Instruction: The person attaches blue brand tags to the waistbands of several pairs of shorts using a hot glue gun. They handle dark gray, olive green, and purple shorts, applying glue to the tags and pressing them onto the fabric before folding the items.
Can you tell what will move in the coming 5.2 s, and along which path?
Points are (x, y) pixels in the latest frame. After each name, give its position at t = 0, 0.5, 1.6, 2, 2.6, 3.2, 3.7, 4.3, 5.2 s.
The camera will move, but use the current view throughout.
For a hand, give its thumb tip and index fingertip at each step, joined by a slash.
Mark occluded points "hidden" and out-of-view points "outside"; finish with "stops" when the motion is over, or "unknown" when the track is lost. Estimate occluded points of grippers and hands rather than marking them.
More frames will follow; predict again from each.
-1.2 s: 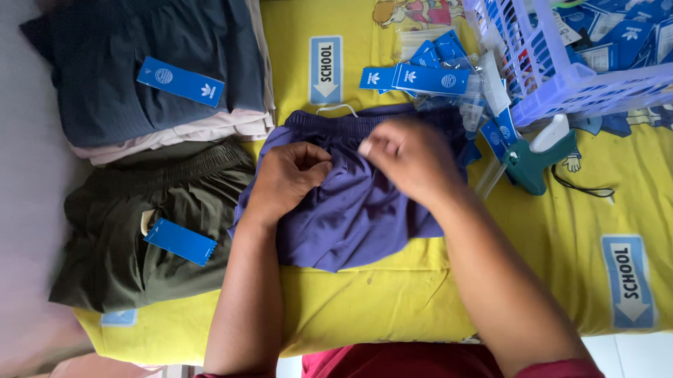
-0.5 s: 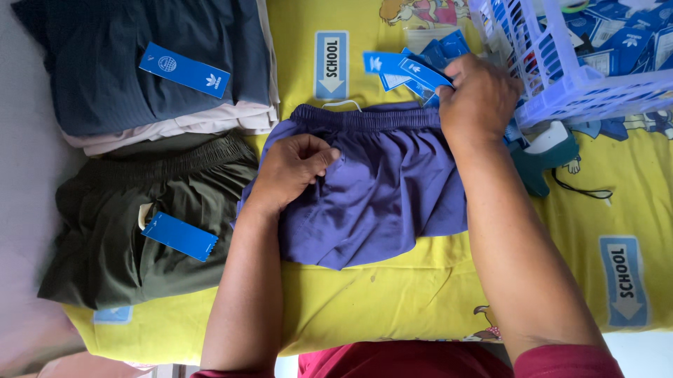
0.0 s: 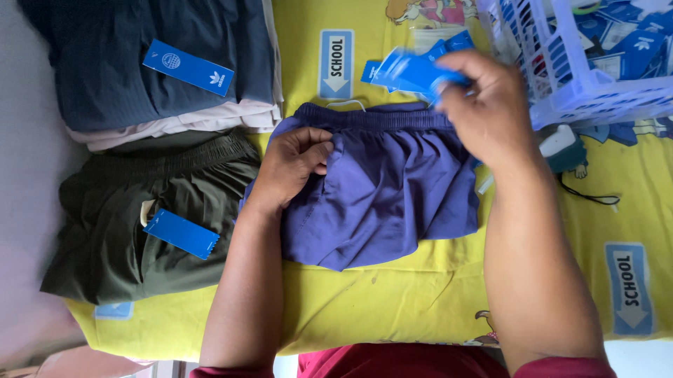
blue Adidas hang tag: (423, 75) (363, 162) (355, 164) (358, 161) (357, 161) (354, 160) (338, 147) (337, 145) hidden
teal and white tagging gun: (564, 154) (564, 154) (564, 154) (564, 154) (508, 187) (409, 190) (341, 167) (339, 163) (351, 166)
left hand: (331, 144)/(334, 145) (337, 148)/(336, 140) (333, 158)/(330, 138) (333, 155)/(335, 137) (334, 152)/(337, 139) (329, 154)/(334, 135) (330, 155)/(334, 134) (332, 159)/(337, 140) (322, 174)/(347, 139)
right hand: (441, 84)/(430, 64) (347, 155)/(345, 120) (390, 131)/(373, 110) (574, 190)/(539, 148) (528, 205)/(529, 160) (438, 183)/(433, 161) (377, 164)/(359, 151) (372, 160)/(356, 148) (367, 165)/(366, 154)

